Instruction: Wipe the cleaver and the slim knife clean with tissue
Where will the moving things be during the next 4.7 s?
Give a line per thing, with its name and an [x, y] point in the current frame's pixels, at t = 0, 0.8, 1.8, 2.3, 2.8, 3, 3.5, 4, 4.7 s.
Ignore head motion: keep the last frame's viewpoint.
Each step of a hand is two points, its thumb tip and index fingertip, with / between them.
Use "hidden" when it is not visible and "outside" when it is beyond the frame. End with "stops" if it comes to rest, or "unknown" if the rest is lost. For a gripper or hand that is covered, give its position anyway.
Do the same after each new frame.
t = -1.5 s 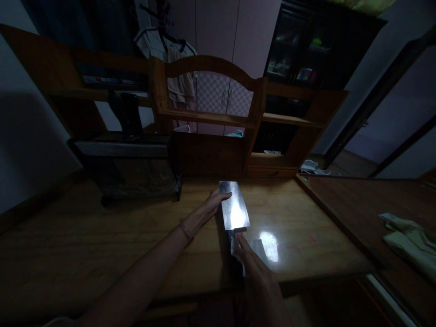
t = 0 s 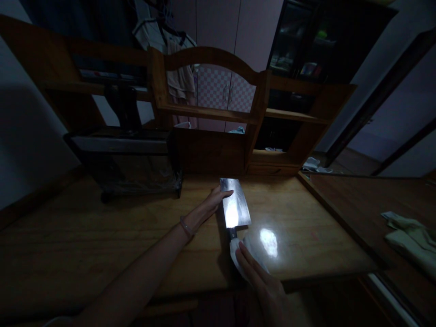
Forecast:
white tissue: [244, 255] [234, 240] [254, 262] [267, 259] [293, 225] [245, 214] [232, 223] [231, 220] [241, 217]
right hand: [256, 284]/[239, 253] [246, 265]/[233, 233] [269, 280]/[256, 256] [290, 257]/[262, 245] [288, 249]/[282, 229] [257, 237]/[249, 214] [242, 239]/[230, 224] [240, 226]/[232, 209] [260, 228]/[246, 208]

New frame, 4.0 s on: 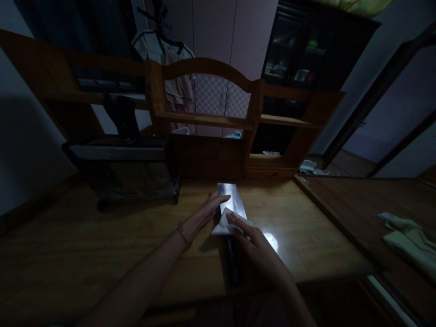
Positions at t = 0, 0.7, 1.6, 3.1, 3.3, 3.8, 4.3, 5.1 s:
white tissue: [228, 225] [238, 222] [226, 226] [226, 231] stops
right hand: [236, 231]/[229, 214] [257, 233]/[243, 213] [240, 235]/[231, 220] [232, 247]/[228, 231] [231, 246]/[227, 230] [236, 235]/[229, 221] [233, 245]/[229, 223] [234, 254]/[229, 226]

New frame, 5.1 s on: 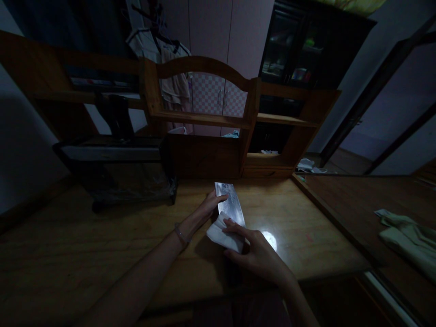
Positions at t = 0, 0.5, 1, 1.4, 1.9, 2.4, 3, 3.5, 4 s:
white tissue: [224, 233] [224, 233] [224, 233] [223, 233] [223, 233] [223, 232] [233, 230] [239, 230] [229, 221]
right hand: [231, 254]/[226, 226] [233, 251]/[226, 226] [230, 253]/[226, 225] [232, 254]/[227, 223] [233, 251]/[226, 225] [239, 246]/[226, 229] [256, 244]/[232, 229] [262, 245]/[238, 229] [247, 234]/[228, 216]

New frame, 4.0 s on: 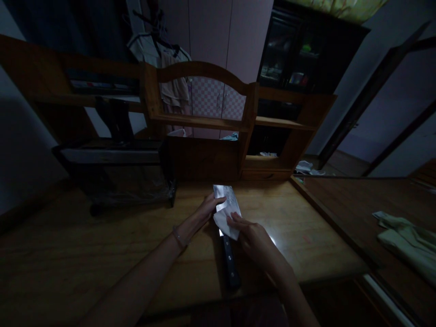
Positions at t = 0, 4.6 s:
right hand: [246, 237]/[226, 218] [245, 241]/[248, 212]

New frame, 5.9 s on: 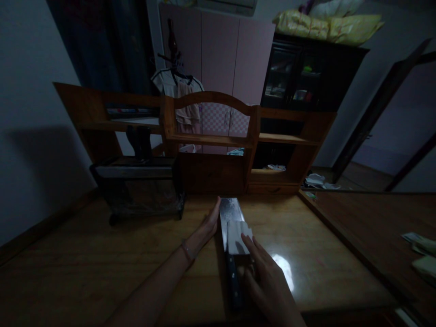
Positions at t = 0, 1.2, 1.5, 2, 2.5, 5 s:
white tissue: [238, 238] [239, 230] [243, 232] [245, 233] [245, 234] [263, 232]
right hand: [252, 269]/[245, 238] [245, 231]/[245, 220] [252, 230]/[248, 220] [252, 227]/[249, 228] [251, 226]/[246, 229] [266, 229]/[264, 226]

